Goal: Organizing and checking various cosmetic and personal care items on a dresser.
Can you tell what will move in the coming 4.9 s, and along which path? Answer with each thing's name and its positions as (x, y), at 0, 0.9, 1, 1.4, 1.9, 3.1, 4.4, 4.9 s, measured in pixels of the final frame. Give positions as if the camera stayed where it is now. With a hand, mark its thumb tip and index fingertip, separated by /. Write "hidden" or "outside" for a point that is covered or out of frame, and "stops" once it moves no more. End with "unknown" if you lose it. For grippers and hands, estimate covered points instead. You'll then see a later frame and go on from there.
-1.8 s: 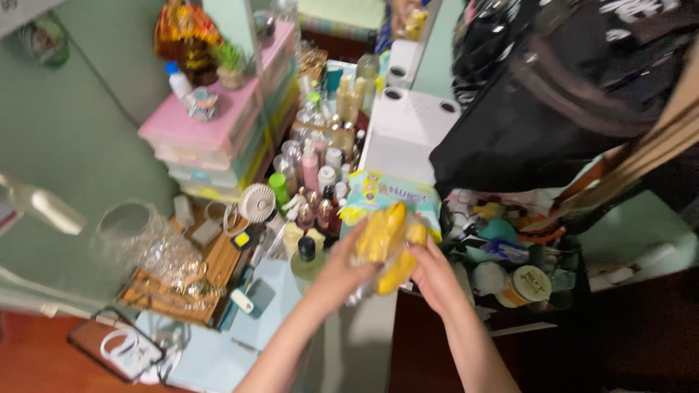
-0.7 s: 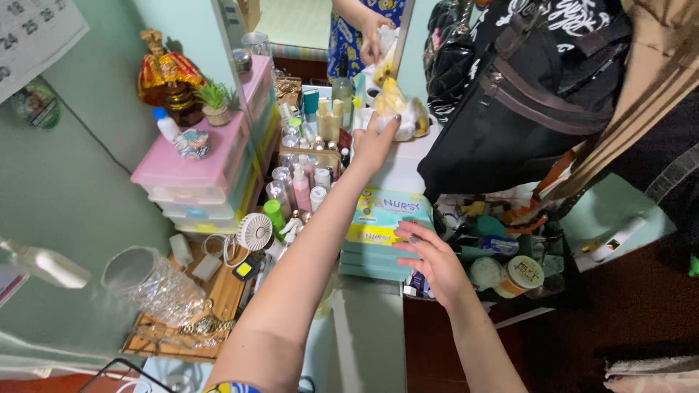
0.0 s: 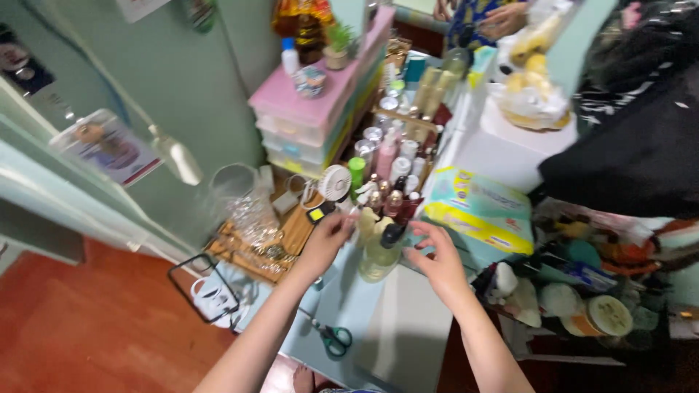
tall glass bottle with black cap: (381, 253) (379, 263) (382, 262) (387, 267) (390, 258) (381, 255) stops
green-handled scissors: (330, 336) (330, 336) (330, 336) (330, 336) (330, 336) outside outside outside
left hand: (351, 224)/(358, 216) (328, 301)/(334, 292) (330, 308)/(336, 299) (328, 341)/(327, 327) (324, 350)/(320, 336) (391, 389)/(402, 363) outside outside
right hand: (408, 251)/(409, 225) (383, 252)/(389, 245) (386, 251)/(390, 244) (386, 249)/(392, 246) (398, 243)/(403, 226) outside/(438, 375) outside outside

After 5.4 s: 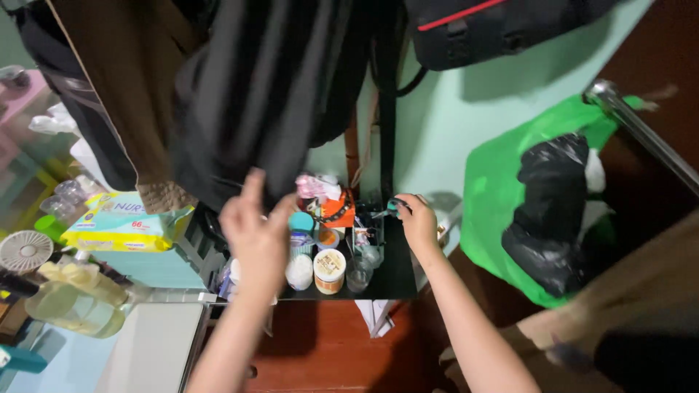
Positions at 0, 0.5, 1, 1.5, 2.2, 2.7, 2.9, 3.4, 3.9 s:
green-handled scissors: (391, 210) (379, 196) (371, 206) (371, 207) (370, 206) hidden hidden hidden hidden
black hanging backpack: (262, 98) (245, 83) (250, 84) (255, 86) (250, 82) (253, 83) (251, 82) (251, 81) (247, 72)
black headband: (336, 210) (336, 210) (336, 210) (336, 210) (336, 210) (337, 215) (337, 217) (344, 204) (398, 170)
left hand: (278, 225)/(292, 198) (210, 204)/(235, 178) (211, 198)/(240, 172) (215, 195)/(243, 170) (223, 198)/(247, 172) (221, 210)/(244, 182) (223, 209)/(243, 185) (222, 210)/(242, 185) (217, 212)/(230, 194)
right hand: (398, 205)/(399, 196) (384, 193)/(381, 186) (376, 202)/(371, 199) (379, 203)/(374, 200) (379, 202)/(374, 197) (345, 208)/(348, 203) (341, 204)/(347, 209) (362, 188)/(362, 188) (413, 177)/(410, 176)

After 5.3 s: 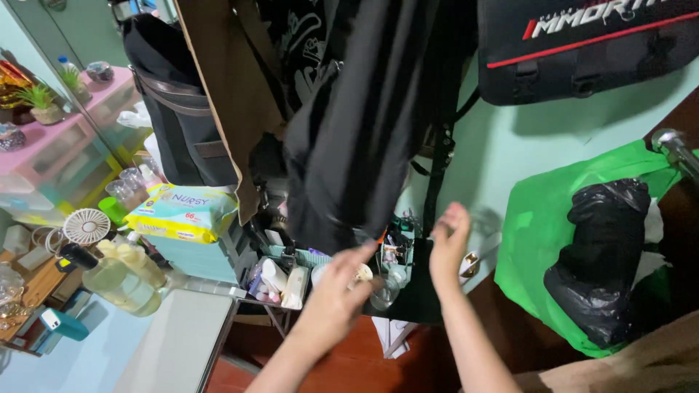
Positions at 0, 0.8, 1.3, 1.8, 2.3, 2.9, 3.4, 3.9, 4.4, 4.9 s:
black hanging backpack: (355, 131) (391, 146) (391, 146) (391, 146) (391, 146) (391, 146) (391, 146) hidden hidden hidden
clear glass cup: (383, 295) (381, 292) (383, 284) (387, 288) (395, 289) stops
teal and white case: (63, 324) (63, 324) (63, 324) (63, 324) (63, 324) (63, 324) (63, 324) (63, 324) (63, 324) (61, 298)
left hand: (355, 294)/(374, 278) (327, 357)/(318, 338) outside/(288, 378) outside/(275, 379) (294, 379)/(288, 362) (295, 373)/(289, 357) outside/(210, 377) outside outside outside
right hand: (441, 224)/(453, 205) (384, 297)/(379, 285) (379, 296)/(397, 262) (378, 293)/(397, 265) (384, 295)/(406, 272) (357, 280)/(364, 258) (277, 342)/(276, 319) outside (80, 333)/(73, 318) (62, 301)/(77, 287)

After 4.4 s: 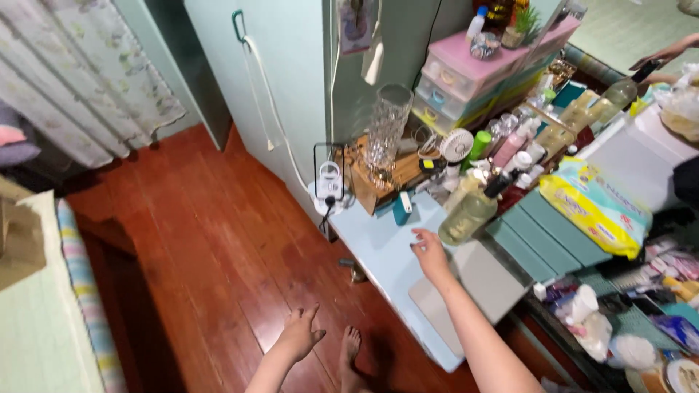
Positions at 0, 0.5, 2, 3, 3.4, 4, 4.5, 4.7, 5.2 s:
teal and white case: (403, 207) (401, 204) (403, 190) stops
small white fan: (457, 144) (457, 144) (441, 152) (445, 147) (445, 147) (445, 146) (453, 157) (457, 162) (459, 163)
left hand: (322, 335)/(315, 303) (323, 272)/(323, 254) (460, 167)/(471, 161) (454, 167)/(475, 153) (436, 169)/(454, 161) (445, 144)/(448, 138) (451, 144)/(462, 139) (451, 145)/(469, 142) (453, 148)/(475, 142)
right hand: (412, 246)/(413, 231) (399, 207)/(407, 200) (399, 237)/(407, 232) (413, 216)/(417, 207) (406, 217)/(409, 211) (420, 221)/(422, 213) (433, 218)/(433, 210) (432, 218)/(433, 211) (440, 211)/(440, 203)

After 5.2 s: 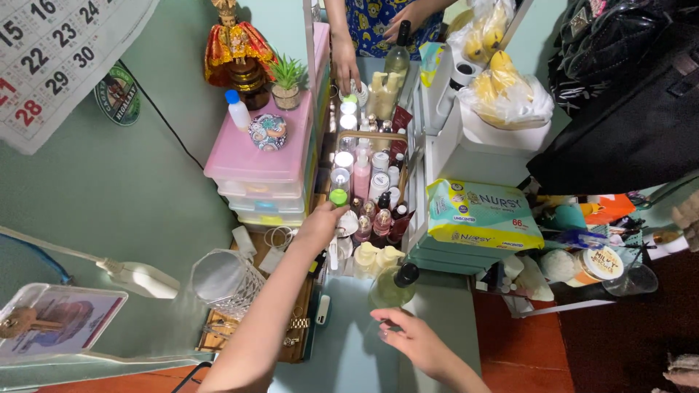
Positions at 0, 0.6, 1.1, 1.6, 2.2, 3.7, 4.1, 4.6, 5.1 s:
tall glass bottle with black cap: (393, 289) (388, 290) (383, 315) (352, 362) stops
cream pump bottle: (366, 259) (366, 259) (366, 259) (366, 259) (366, 264) (378, 240) (373, 241) (375, 256) (383, 267)
cream pump bottle: (388, 259) (388, 259) (388, 259) (388, 259) (380, 265) (387, 239) (386, 240) (390, 256) (401, 262)
left hand: (334, 230)/(349, 207) (333, 222)/(348, 206) (345, 259)/(355, 235) (351, 288)/(362, 263) (364, 272)/(366, 253) (371, 227)/(380, 218) (366, 229)/(374, 216) (373, 253)/(377, 244) (389, 220)/(393, 218)
right hand: (384, 335)/(375, 317) (391, 295)/(398, 260) (378, 308)/(387, 302) (341, 384)/(348, 362) (379, 272)/(378, 248) (396, 236)/(394, 218) (401, 250)/(393, 221) (394, 258)/(397, 249) (403, 264)/(406, 253)

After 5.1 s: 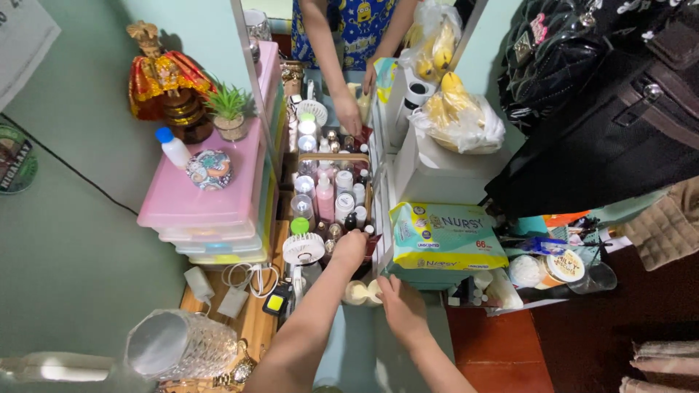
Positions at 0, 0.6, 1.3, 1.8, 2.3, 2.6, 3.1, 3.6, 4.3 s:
cream pump bottle: (376, 290) (378, 298) (376, 295) (381, 294) (385, 297) (384, 297) (386, 295) (382, 298) (371, 270)
dark red tube: (371, 245) (340, 281) (335, 281) hidden hidden hidden hidden hidden hidden
small pink perfume bottle: (353, 246) (353, 246) (353, 246) (355, 239) (356, 255) (348, 261) hidden hidden hidden
dark bottle with white cap: (369, 233) (369, 233) (369, 233) (369, 233) (369, 233) (369, 233) (372, 230) (362, 246) hidden
left hand: (361, 241)/(365, 239) (330, 276)/(329, 275) (328, 270)/(331, 267) (356, 244)/(359, 241) (353, 265)/(360, 262) (345, 261)/(350, 258) (371, 236)/(376, 233) (351, 247)/(354, 245) (372, 277)/(377, 253)
right hand: (379, 294)/(380, 281) (383, 299)/(382, 284) (377, 300)/(382, 290) (379, 300)/(388, 292) (381, 306)/(388, 297) (381, 305)/(389, 298) (382, 304)/(388, 296) (376, 305)/(383, 297) (378, 291)/(387, 280)

